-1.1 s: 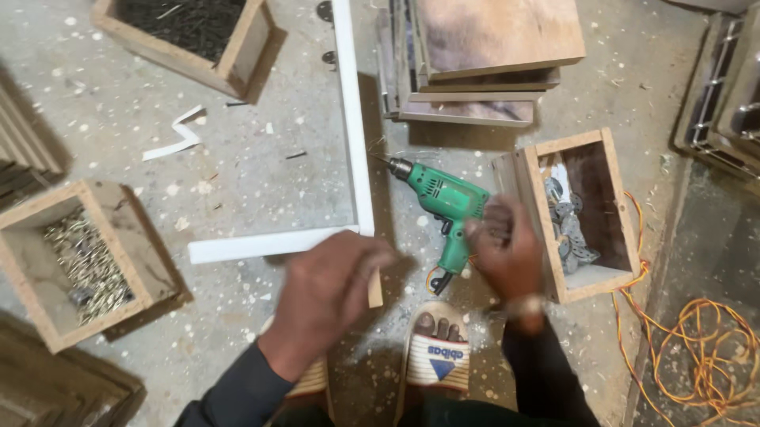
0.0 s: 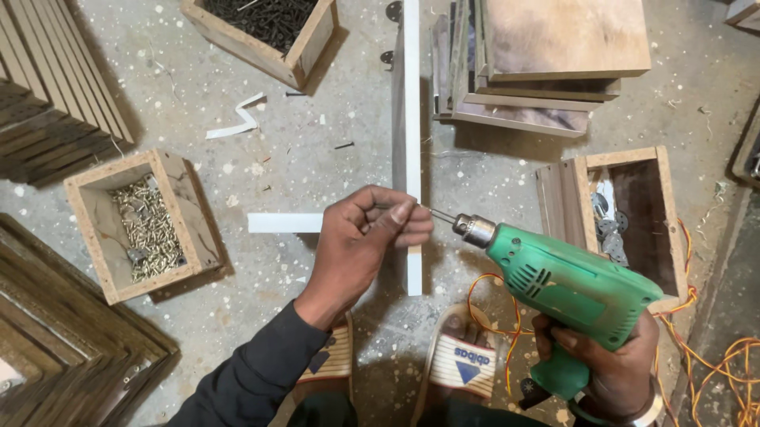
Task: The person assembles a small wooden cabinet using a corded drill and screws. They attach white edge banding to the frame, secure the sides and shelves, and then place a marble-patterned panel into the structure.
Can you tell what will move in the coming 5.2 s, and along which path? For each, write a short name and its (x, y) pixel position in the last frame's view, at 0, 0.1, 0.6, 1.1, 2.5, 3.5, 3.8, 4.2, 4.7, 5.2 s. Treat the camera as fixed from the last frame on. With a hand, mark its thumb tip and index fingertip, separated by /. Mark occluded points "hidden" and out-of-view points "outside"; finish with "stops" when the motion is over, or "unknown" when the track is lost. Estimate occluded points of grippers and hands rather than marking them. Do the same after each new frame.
green corded drill: (564, 288) (565, 291) (568, 294) (601, 267) (581, 272) (578, 263) (567, 263) (565, 264) (565, 258) (569, 257)
black screw: hidden hidden (398, 209) hidden (500, 190) (440, 245) (425, 254) (423, 257) stops
left hand: (406, 207)/(418, 205) (403, 207)/(414, 203) (411, 212)/(421, 205) (466, 225)/(463, 198) (394, 202)/(444, 179) (371, 240)/(416, 210) (354, 239)/(409, 213) (351, 241)/(408, 217) (352, 247)/(405, 223) (354, 254)/(406, 227)
right hand: (564, 332)/(567, 290) (563, 333)/(565, 294) (570, 337)/(570, 290) (600, 305)/(582, 275) (584, 298)/(568, 276) (593, 293)/(575, 257) (589, 294)/(569, 258) (588, 294)/(566, 258) (586, 286)/(564, 243) (584, 282)/(564, 238)

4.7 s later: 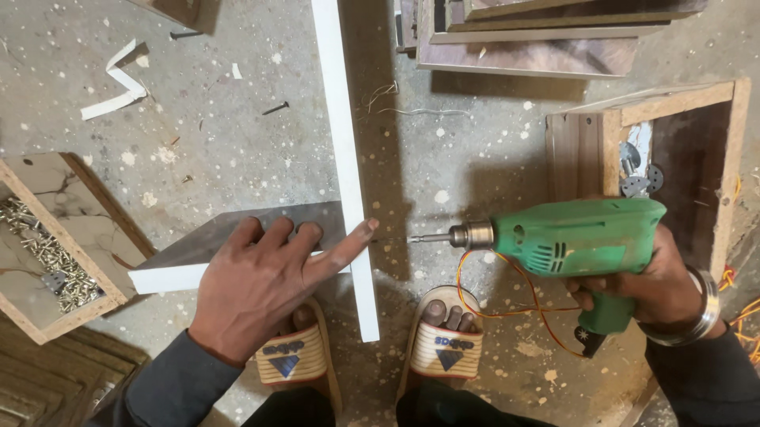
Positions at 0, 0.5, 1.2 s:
right hand: (595, 278)/(573, 215) (593, 275)/(575, 213) (584, 271)/(559, 207)

